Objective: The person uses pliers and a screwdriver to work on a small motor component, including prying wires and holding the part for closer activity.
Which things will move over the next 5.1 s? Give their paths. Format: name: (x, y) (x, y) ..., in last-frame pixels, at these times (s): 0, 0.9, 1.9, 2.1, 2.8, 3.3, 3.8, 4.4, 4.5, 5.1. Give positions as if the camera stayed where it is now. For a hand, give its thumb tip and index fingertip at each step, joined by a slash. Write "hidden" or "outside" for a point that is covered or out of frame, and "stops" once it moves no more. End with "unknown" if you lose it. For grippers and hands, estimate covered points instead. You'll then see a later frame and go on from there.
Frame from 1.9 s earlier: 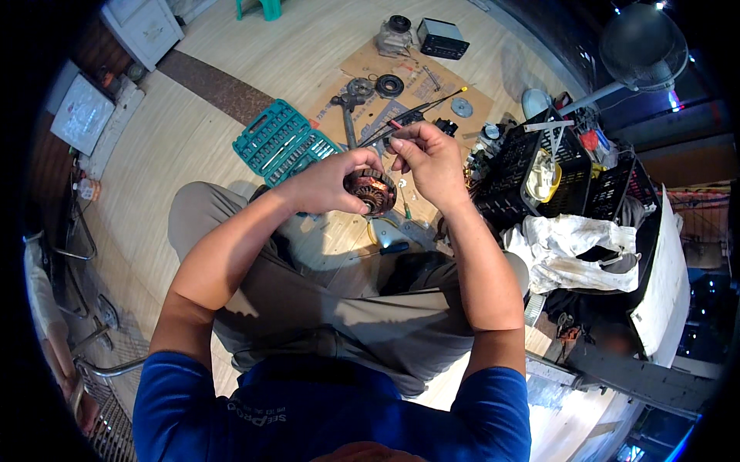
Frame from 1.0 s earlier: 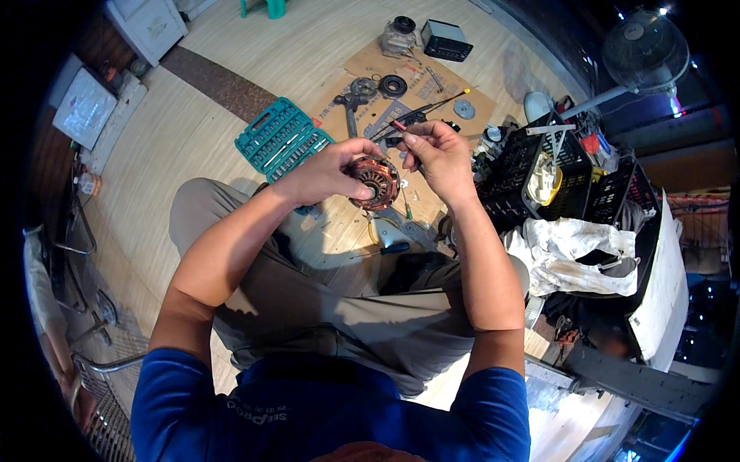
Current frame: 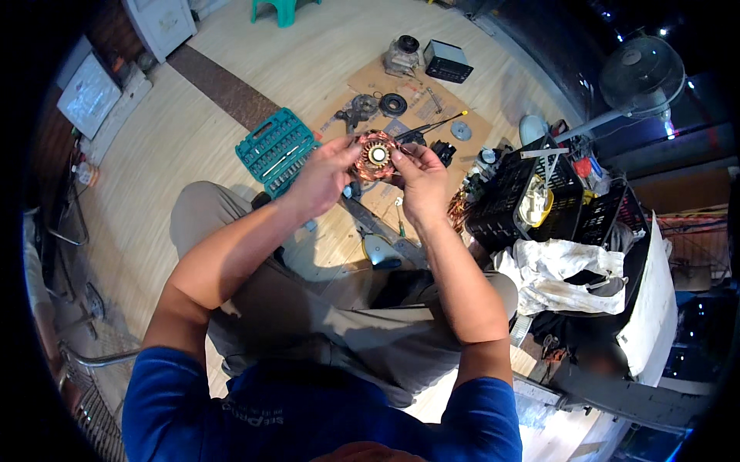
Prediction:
copper-wound motor armature: (376, 156) (367, 182) (347, 150) (350, 148) (348, 177) (337, 139) (351, 149) (356, 164) (357, 172) (340, 147)
left hand: (357, 144)/(371, 139) (366, 196)/(379, 157) (350, 162)/(354, 123) (355, 162)/(357, 123) (351, 194)/(361, 159) (336, 138)/(349, 118) (327, 109)/(360, 126) (336, 121)/(366, 142) (346, 130)/(369, 151) (322, 110)/(353, 130)
right hand: (393, 153)/(396, 148) (430, 139)/(422, 144) (408, 171)/(419, 155) (382, 184)/(386, 170) (427, 170)/(430, 162) (445, 184)/(448, 188) (420, 194)/(433, 158) (384, 176)/(388, 161) (391, 170)/(393, 161) (403, 202)/(404, 201)

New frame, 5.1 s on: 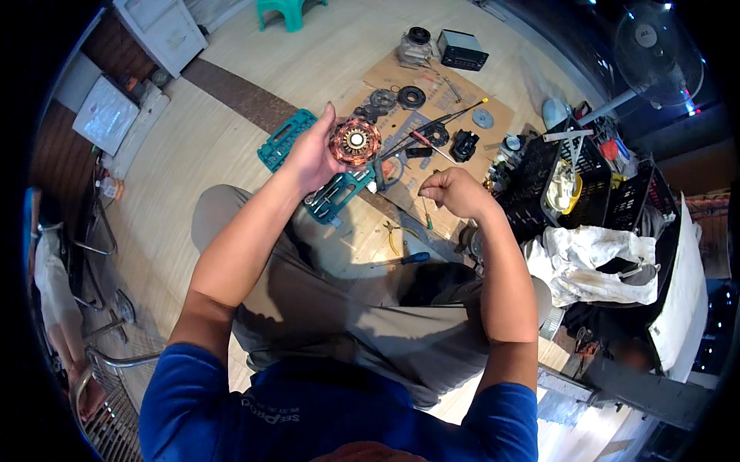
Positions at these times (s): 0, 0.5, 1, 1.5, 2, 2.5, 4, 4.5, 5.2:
copper-wound motor armature: (355, 141) (351, 134) (352, 133) (378, 156) (377, 170) (343, 126) (313, 116) (329, 167) (362, 151)
thin copper wire strand: hidden hidden hidden hidden hidden (430, 167) (518, 173) (531, 176) (471, 391)
left hand: (332, 106)/(367, 123) (318, 100)/(358, 114) (313, 99)/(357, 111) (335, 113)/(383, 131) (379, 179)/(388, 147) (344, 125)/(347, 104) (315, 123)/(316, 95) (326, 177)/(352, 157) (364, 146)/(378, 130)
right hand: (425, 192)/(426, 191) (460, 187)/(458, 182) (458, 182)/(465, 153) (390, 165)/(396, 135) (419, 143)/(419, 140) (439, 171)/(439, 169) (530, 179)/(526, 175) (561, 176)/(552, 176) (476, 392)/(471, 393)

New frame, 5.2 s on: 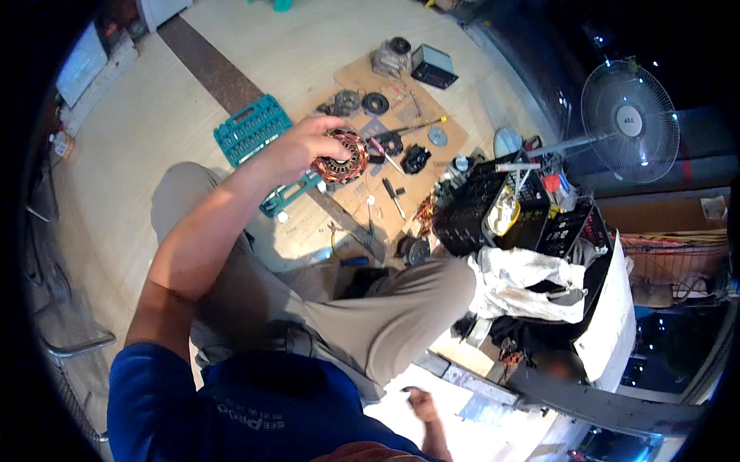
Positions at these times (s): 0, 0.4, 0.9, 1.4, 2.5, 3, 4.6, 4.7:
copper-wound motor armature: (340, 157) (350, 207) (350, 203) (347, 207) (351, 186) (348, 206) (358, 198) (361, 199)
thin copper wire strand: hidden hidden hidden hidden (363, 241) (396, 254) (390, 304) (390, 299)
left hand: (345, 153)/(358, 139) (359, 212)/(370, 190) (357, 214)/(368, 185) (354, 218)/(361, 194) (356, 186)/(371, 168) (348, 220)/(364, 195) (362, 202)/(374, 179) (363, 202)/(374, 179)
right hand: (412, 392)/(406, 393) (369, 430)/(367, 428) (451, 285)/(467, 259) (364, 224)/(372, 218) (369, 262)/(370, 263) (425, 265)/(425, 262) (461, 358)/(468, 348) (471, 344)/(475, 336)

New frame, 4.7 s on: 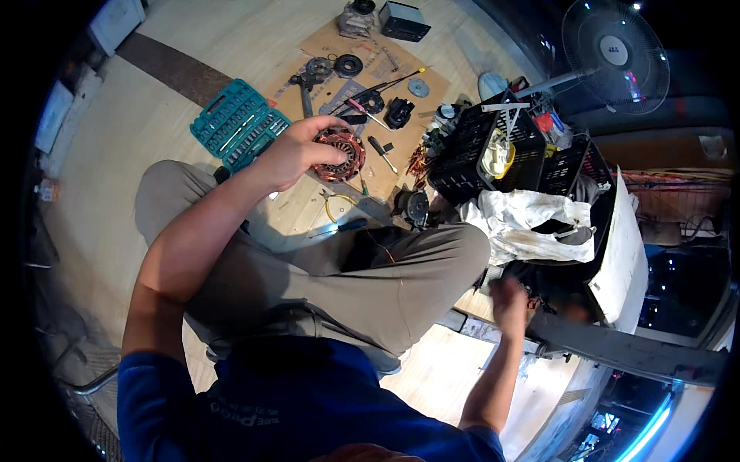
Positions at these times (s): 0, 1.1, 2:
copper-wound motor armature: (338, 155) (325, 156) (309, 125)
thin copper wire strand: (391, 256) (349, 157) (337, 170)
left hand: (340, 157)/(349, 132) (328, 167)/(334, 138) (310, 127)/(315, 103)
right hand: (482, 293)/(485, 283) (353, 155)/(356, 152) (352, 184)/(350, 182)

